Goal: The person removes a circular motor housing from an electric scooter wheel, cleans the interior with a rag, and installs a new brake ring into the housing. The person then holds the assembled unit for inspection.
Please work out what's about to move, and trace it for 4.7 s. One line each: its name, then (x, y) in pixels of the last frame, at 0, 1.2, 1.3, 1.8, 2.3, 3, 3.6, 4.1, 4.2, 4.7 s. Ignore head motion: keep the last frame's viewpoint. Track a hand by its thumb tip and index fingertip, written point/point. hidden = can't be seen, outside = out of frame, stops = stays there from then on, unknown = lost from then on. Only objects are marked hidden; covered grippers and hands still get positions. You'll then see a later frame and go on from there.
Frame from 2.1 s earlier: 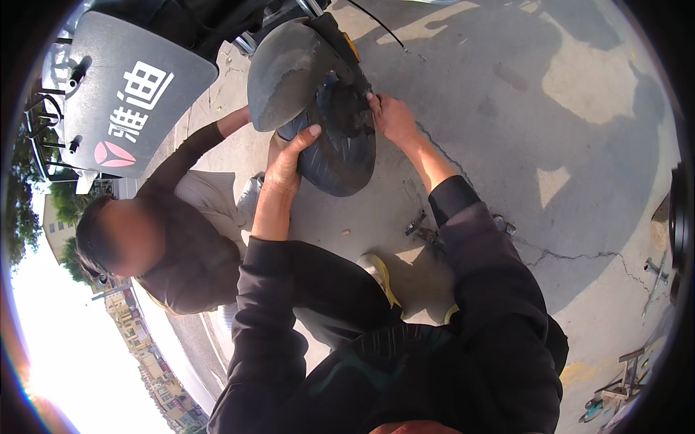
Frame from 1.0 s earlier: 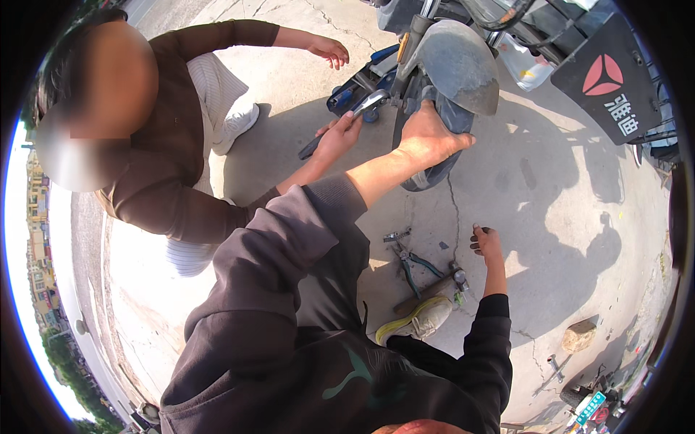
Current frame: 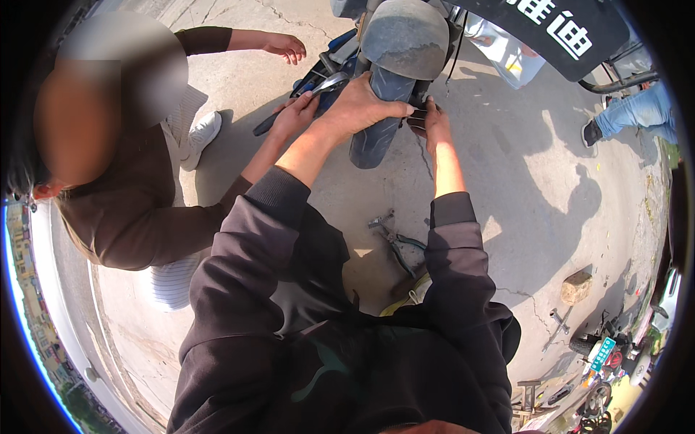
scooter front wheel: (382, 117) (380, 111) (381, 110) (365, 103) (347, 99) (354, 99) (344, 97) (332, 97) (335, 99) (337, 92)
left hand: (411, 111)/(393, 83) (397, 86)/(371, 61) (400, 86)/(368, 57) (327, 57)/(334, 66) (355, 72)/(365, 81) (359, 64)/(375, 75) (354, 56)/(360, 64) (345, 59)/(347, 66) (348, 60)/(352, 67) (342, 64)/(351, 70)
right hand: (429, 95)/(416, 104) (416, 100)/(403, 114) (414, 101)/(409, 115) (406, 108)/(410, 109) (414, 117)/(412, 112) (415, 117)/(417, 109) (416, 114)/(418, 107) (405, 117)/(410, 113) (408, 115)/(408, 122) (412, 125)/(415, 119)

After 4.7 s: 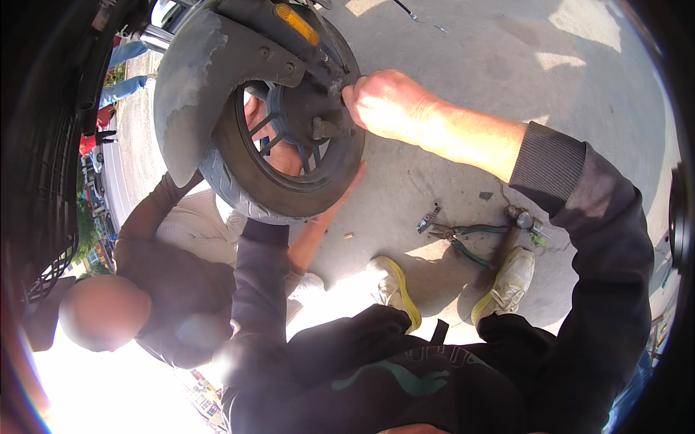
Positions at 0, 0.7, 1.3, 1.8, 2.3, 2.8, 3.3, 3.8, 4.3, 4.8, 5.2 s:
scooter front wheel: (288, 128) (286, 133) (280, 138) (268, 147) (297, 145) (299, 116) (297, 110) (294, 118) (291, 118) (287, 122) (284, 123)
green-handled pliers: (463, 237) (463, 237) (463, 237) (463, 237) (463, 237) (459, 233) (456, 233) (440, 82) (411, 96) (403, 105) (400, 106)
long axle bolt: (343, 94) (349, 96) (349, 95) (340, 95) (351, 90) (362, 85) (362, 85) (362, 85) (358, 96) (357, 101) (352, 104)
left hand: (262, 105)/(285, 92) (305, 139)/(331, 126) (331, 160)/(351, 146) (332, 169)/(349, 154) (326, 161)/(355, 146) (294, 129)/(329, 110) (271, 121)/(306, 100) (257, 118)/(289, 95) (250, 114)/(286, 92) (221, 191)/(245, 145) (240, 150)/(221, 134)
right hand: (378, 107)/(374, 100) (380, 109)/(379, 101) (371, 111)/(383, 104) (359, 110)/(372, 95) (420, 114)/(425, 97) (483, 238)/(482, 227) (479, 245)/(479, 234) (488, 101)/(469, 48) (463, 107)/(439, 56) (461, 131)/(451, 79) (445, 113)/(413, 70)

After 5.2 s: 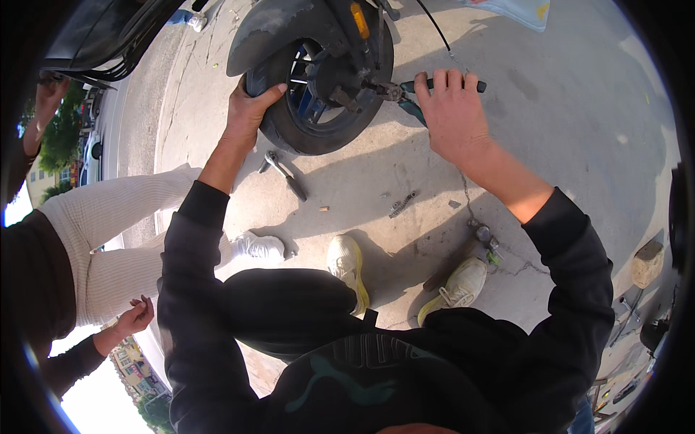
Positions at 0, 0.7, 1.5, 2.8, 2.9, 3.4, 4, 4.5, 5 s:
scooter front wheel: (320, 81) (323, 83) (323, 92) (315, 95) stops
green-handled pliers: (410, 95) (420, 101) (480, 141) (522, 195) stops
long axle bolt: (376, 87) (378, 88) (405, 99) (495, 143) stops
round black brake housing: (335, 80) (335, 80) (335, 80) (390, 139) (394, 142) (409, 149) (425, 147) (419, 154) (429, 154)
brake shoe ring: hidden hidden hidden (387, 138) (391, 141) (406, 148) (415, 149) (410, 155) (417, 157)
left hand: (283, 84)/(267, 72) (285, 85)/(267, 72) (293, 87)/(275, 74) (283, 88)/(269, 78) (281, 86)/(265, 74) (275, 85)/(242, 71) (277, 93)/(241, 74) (272, 98)/(235, 82) (268, 96)/(236, 81)
right hand: (441, 115)/(428, 77) (447, 140)/(446, 100) (506, 186)/(491, 134) (391, 138)/(408, 140) (397, 141)/(411, 137) (416, 156)/(426, 148) (415, 156)/(431, 136) (409, 172)/(425, 147) (428, 159)/(437, 140)

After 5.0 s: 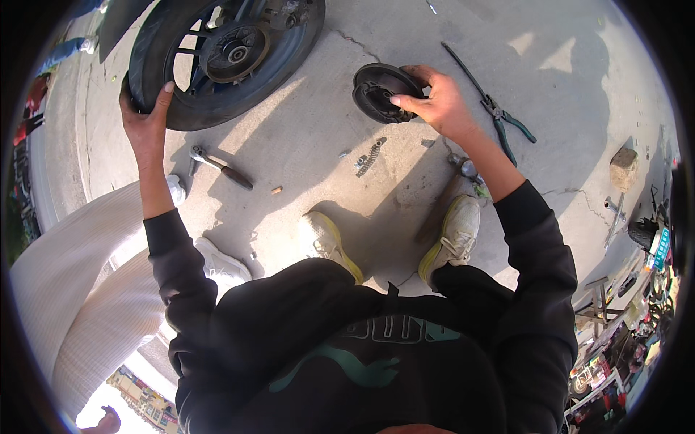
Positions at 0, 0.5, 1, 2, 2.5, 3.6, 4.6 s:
round black brake housing: (388, 93) (526, 179) (472, 227) (358, 260) (339, 222) (307, 221) (320, 156)
brake shoe ring: (379, 99) (469, 124) (464, 132) (364, 177) hidden (345, 179) (420, 128)
left hand: (170, 79)/(128, 78) (387, 134)/(377, 61) (434, 186)/(403, 68) (396, 204)/(372, 132) (341, 157)/(360, 153) (285, 140)/(336, 122) (264, 122)/(326, 103)
right hand: (395, 98)/(399, 74) (514, 89)/(479, 67) (506, 90)/(463, 69) (380, 182)/(419, 110) (352, 200)/(390, 132) (370, 176)/(375, 108) (427, 129)/(417, 108)

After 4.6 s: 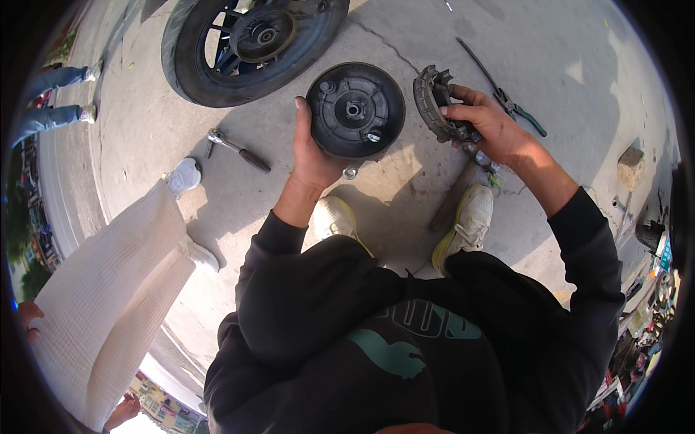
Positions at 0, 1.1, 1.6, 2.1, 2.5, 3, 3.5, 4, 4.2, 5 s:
round black brake housing: (355, 111) (336, 142) (319, 142) (323, 136) (316, 142) (369, 98) (489, 107) (489, 118) (488, 115) (415, 113)
brake shoe ring: (440, 104) (549, 205) (509, 203) (624, 266) (645, 263) hidden hidden hidden hidden hidden
left hand: (292, 97)/(350, 84) (302, 133)/(333, 129) (294, 134)/(314, 131) (300, 126)/(318, 125) (290, 133)/(307, 128) (356, 103)/(362, 100) (469, 154)/(473, 78) (465, 131)/(448, 89) (479, 124)/(441, 86) (372, 65)/(410, 74)
right hand: (444, 110)/(434, 95) (546, 206)/(542, 194) (491, 205)/(489, 202) (608, 272)/(597, 265) (528, 194)/(526, 193) (487, 140)/(477, 136) (517, 98)/(480, 88) (515, 124)/(495, 106) (500, 131)/(486, 113) (500, 92)/(481, 76)

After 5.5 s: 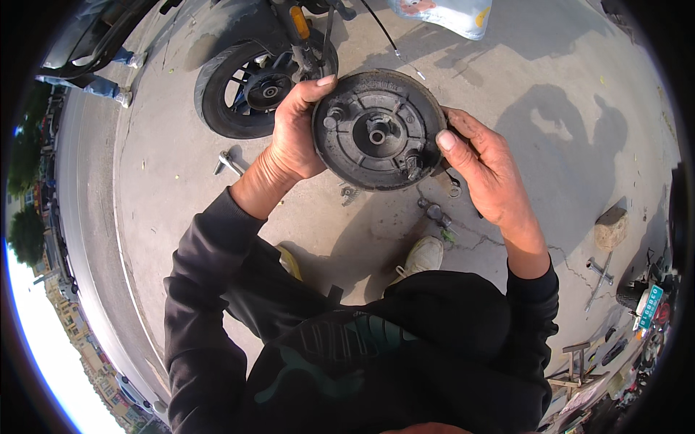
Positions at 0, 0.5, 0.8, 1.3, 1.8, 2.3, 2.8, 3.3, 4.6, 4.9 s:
round black brake housing: (379, 130) (337, 147) (369, 159) (443, 236) (405, 223) outside hidden hidden hidden hidden
left hand: (318, 76)/(366, 86) (294, 111)/(334, 110) (335, 117)/(373, 127) (445, 188)/(464, 215) (411, 180)/(426, 195) unknown
right hand: (438, 132)/(422, 119) (397, 174)/(390, 177) (395, 216)/(396, 218) (360, 350)/(389, 351) (325, 332)/(341, 321) outside/(381, 431) outside outside outside unknown

